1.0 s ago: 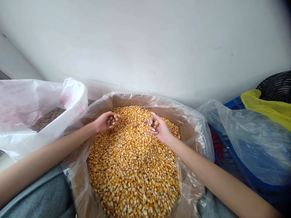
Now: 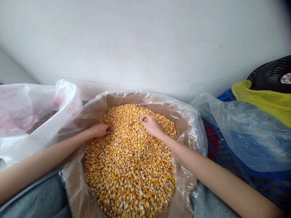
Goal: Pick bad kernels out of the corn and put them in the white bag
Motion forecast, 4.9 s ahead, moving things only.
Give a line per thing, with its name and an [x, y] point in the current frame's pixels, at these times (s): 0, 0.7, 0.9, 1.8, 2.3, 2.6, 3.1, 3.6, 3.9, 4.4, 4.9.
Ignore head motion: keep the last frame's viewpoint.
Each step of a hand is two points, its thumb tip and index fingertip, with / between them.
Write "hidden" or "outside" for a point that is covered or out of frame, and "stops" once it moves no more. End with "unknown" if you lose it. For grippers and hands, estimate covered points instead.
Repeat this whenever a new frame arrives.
handful of brown kernels: [145, 119] [149, 119] [149, 120] [147, 123] [144, 126] [143, 126] [142, 126] stops
left hand: [110, 131]/[108, 132] [112, 114]/[109, 120] [114, 117]/[113, 122] [120, 130]/[118, 133] [120, 133]/[117, 136] [120, 133]/[116, 136] [120, 132]/[117, 136] [120, 131]/[115, 136] [120, 130]/[117, 135] [121, 126]/[114, 130] [76, 98]/[71, 90]
right hand: [140, 120]/[142, 120] [148, 110]/[149, 118] [143, 117]/[143, 120] [143, 117]/[143, 121] [139, 121]/[139, 125] [134, 130]/[128, 122] [137, 129]/[134, 124] [139, 126]/[140, 124] [140, 126]/[140, 124] [139, 125]/[139, 124] [138, 126]/[138, 126]

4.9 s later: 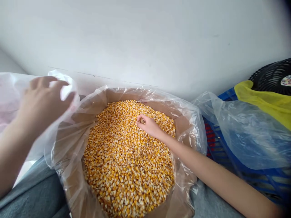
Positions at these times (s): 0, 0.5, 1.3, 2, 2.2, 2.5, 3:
handful of brown kernels: [142, 121] [143, 120] [154, 113] [149, 115] stops
left hand: [74, 91]/[68, 82] [136, 176]/[144, 173] [121, 129]/[130, 128] [137, 163]/[136, 142] [136, 140]/[138, 136] [117, 124]/[110, 114] [129, 130]/[129, 121]
right hand: [139, 123]/[138, 123] [139, 122]/[139, 122] [149, 114]/[149, 114] [144, 116]/[144, 116] stops

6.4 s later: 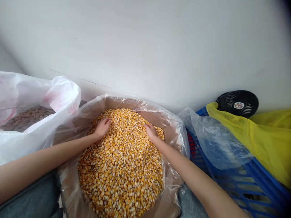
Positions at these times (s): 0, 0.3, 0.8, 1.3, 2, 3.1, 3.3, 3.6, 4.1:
left hand: [109, 121]/[111, 120] [109, 120]/[110, 119] [106, 117]/[110, 119] [106, 118]/[110, 120] [106, 117]/[110, 120] stops

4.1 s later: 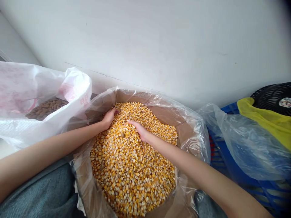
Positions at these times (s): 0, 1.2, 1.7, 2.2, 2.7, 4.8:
right hand: [128, 121]/[122, 125] [102, 170]/[101, 165] [129, 116]/[133, 125] [159, 120]/[156, 114] [152, 118]/[150, 112] [155, 117]/[149, 113]

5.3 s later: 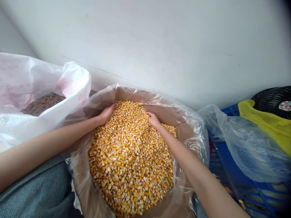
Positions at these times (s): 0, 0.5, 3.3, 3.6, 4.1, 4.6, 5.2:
right hand: [148, 118]/[144, 113] [133, 120]/[127, 114] unknown

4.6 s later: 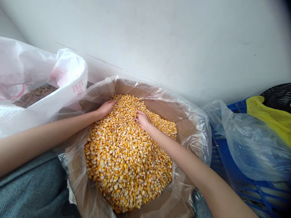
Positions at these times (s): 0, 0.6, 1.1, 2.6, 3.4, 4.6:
left hand: [117, 101]/[119, 102] [117, 101]/[119, 102] [118, 101]/[119, 102] [117, 103]/[119, 105] [118, 103]/[119, 104] [131, 102]/[132, 98]
right hand: [138, 117]/[135, 109] [127, 121]/[120, 114] [123, 136]/[109, 133] [123, 119]/[119, 117] [121, 116]/[122, 116] [148, 109]/[144, 105]

